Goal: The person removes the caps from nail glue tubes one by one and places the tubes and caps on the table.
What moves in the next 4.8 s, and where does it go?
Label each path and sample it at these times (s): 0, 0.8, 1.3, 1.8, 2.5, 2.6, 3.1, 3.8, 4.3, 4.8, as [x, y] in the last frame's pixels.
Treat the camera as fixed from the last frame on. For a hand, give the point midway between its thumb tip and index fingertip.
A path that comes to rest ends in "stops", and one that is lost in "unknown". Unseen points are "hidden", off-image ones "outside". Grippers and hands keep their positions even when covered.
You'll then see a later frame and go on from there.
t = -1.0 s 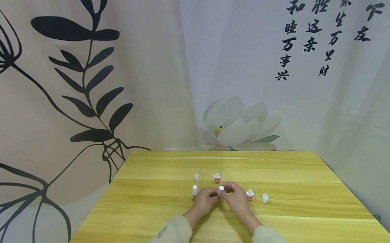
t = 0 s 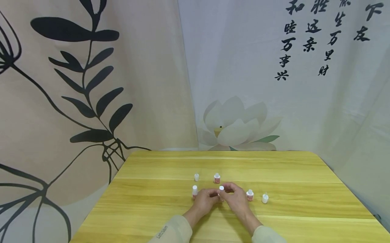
white nail glue cap: [221, 189] [222, 189] [222, 188] [222, 185] [224, 182] [224, 182] [225, 181] stops
right hand: [215, 188] [216, 188] [216, 188] [217, 185] [218, 182] [219, 182] [219, 181] stops

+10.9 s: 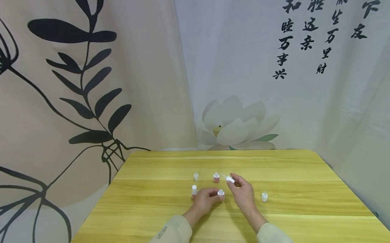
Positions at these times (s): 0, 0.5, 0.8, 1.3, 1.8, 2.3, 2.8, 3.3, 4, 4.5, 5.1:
white nail glue cap: [230, 180] [230, 180] [230, 180] [229, 180] [229, 180] [228, 181] [228, 181] [227, 182] [228, 189] [229, 196] [230, 202]
right hand: [224, 177] [225, 178] [225, 178] [224, 178] [223, 179] [221, 180] [222, 181] [222, 183] [222, 189] [223, 196] [224, 204]

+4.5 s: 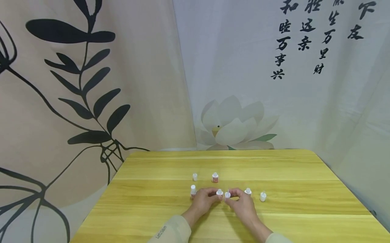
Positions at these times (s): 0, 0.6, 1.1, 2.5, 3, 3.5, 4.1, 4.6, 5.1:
white nail glue cap: [228, 195] [229, 201] [229, 203] stops
left hand: [218, 195] [218, 195] [218, 195] [217, 193] [211, 175] [194, 162] [187, 173] [188, 182] [190, 185]
right hand: [221, 195] [223, 203] [223, 205] [226, 201] [220, 187] [203, 188] [194, 193] [191, 192] [190, 192]

